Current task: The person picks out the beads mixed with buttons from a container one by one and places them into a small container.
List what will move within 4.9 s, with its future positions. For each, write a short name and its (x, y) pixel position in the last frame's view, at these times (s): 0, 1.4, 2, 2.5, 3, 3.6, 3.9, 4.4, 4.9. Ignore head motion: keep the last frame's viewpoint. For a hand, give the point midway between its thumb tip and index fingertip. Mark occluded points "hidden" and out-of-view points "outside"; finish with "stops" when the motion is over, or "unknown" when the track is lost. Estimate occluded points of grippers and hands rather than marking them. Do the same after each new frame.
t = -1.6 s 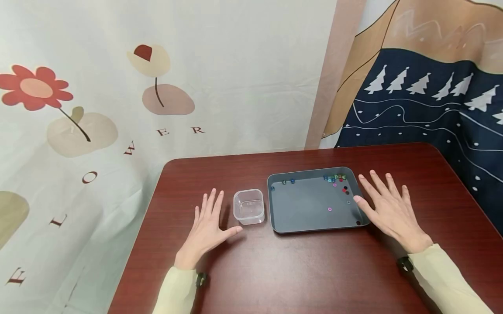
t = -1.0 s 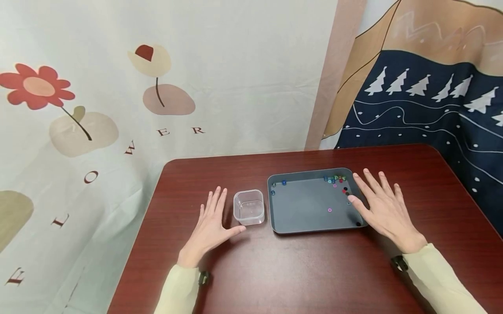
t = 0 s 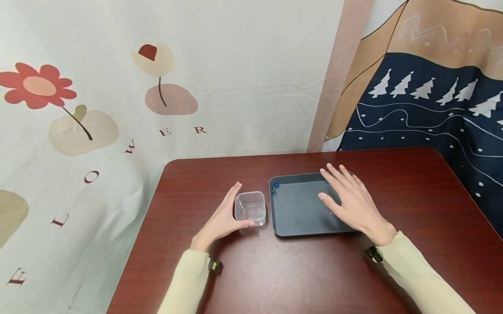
blue bead: (277, 186) hidden hidden hidden (280, 188) (276, 188) (268, 194) (257, 201) (262, 213)
right hand: (314, 183) (268, 194) (267, 194) (267, 197) (270, 190) (268, 190) (260, 196) (250, 203) (250, 203)

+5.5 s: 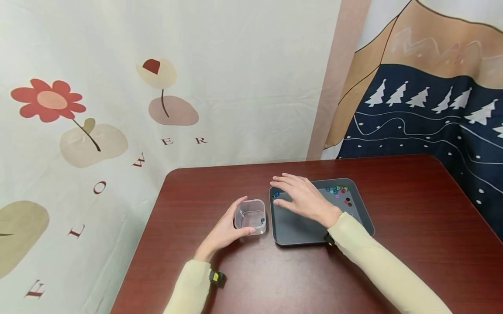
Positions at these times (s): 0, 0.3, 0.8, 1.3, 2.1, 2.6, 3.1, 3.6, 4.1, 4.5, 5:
dark teal bead: (275, 194) (275, 194) hidden hidden (277, 204) (277, 203) (278, 195) (279, 193) (269, 202) (262, 205) (258, 206)
right hand: (266, 195) (267, 201) (268, 203) (268, 203) (269, 207) (270, 205) (273, 197) (273, 196) (263, 204) (256, 207) (251, 209)

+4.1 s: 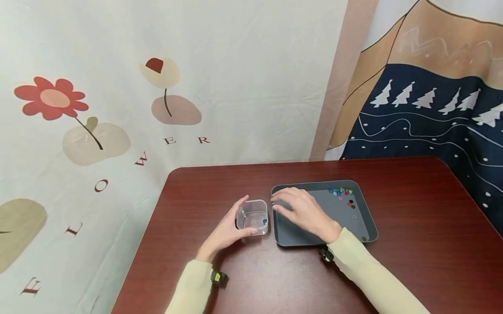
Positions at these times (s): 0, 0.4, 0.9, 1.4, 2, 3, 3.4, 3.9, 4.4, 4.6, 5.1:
dark teal bead: (273, 203) (265, 207) (262, 208) (261, 210) (245, 225) stops
right hand: (266, 205) (258, 208) (253, 210) (253, 211) (254, 209) (276, 195) (275, 195) (272, 201) (271, 205) stops

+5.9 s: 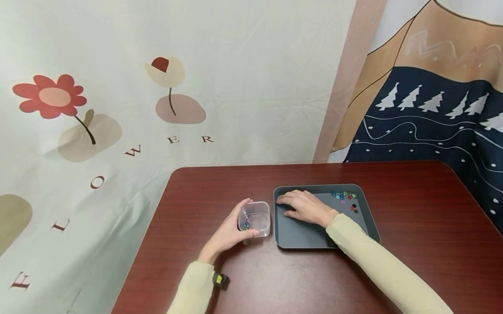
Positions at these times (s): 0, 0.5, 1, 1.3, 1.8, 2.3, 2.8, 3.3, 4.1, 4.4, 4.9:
blue bead: (279, 203) (283, 207) (284, 204) (286, 200) (288, 196) (281, 200) (270, 206) (263, 210) (266, 222) stops
right hand: (274, 209) (276, 211) (277, 207) (280, 202) (281, 200) (273, 203) (262, 209) (256, 212) (255, 213) (261, 213) (283, 206)

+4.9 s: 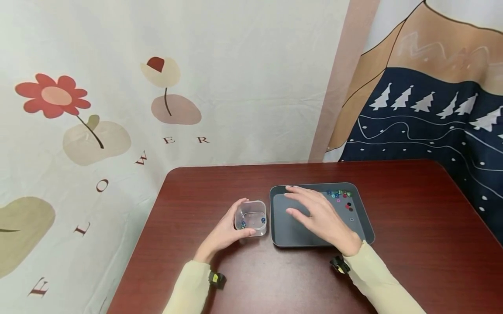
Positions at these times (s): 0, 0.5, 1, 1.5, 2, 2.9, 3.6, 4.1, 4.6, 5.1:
blue bead: (336, 195) (336, 195) (336, 195) (336, 195) (336, 195) (336, 198) (338, 203) (339, 201) (339, 194) (322, 195)
right hand: (279, 205) (314, 196) (330, 197) (332, 199) (330, 199) (332, 201) (332, 203) (334, 201) (335, 198) (317, 198)

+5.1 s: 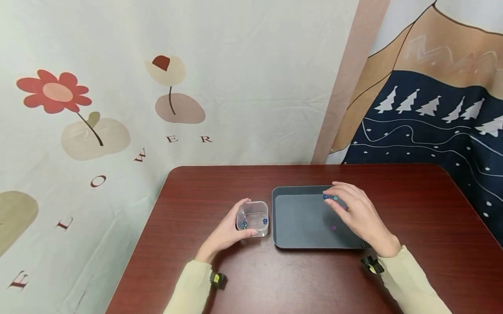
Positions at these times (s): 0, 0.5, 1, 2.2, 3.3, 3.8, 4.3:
blue bead: (325, 197) (291, 199) (266, 204) (247, 220) stops
right hand: (320, 200) (284, 202) (259, 206) (262, 207) (316, 200) (325, 201) (326, 202)

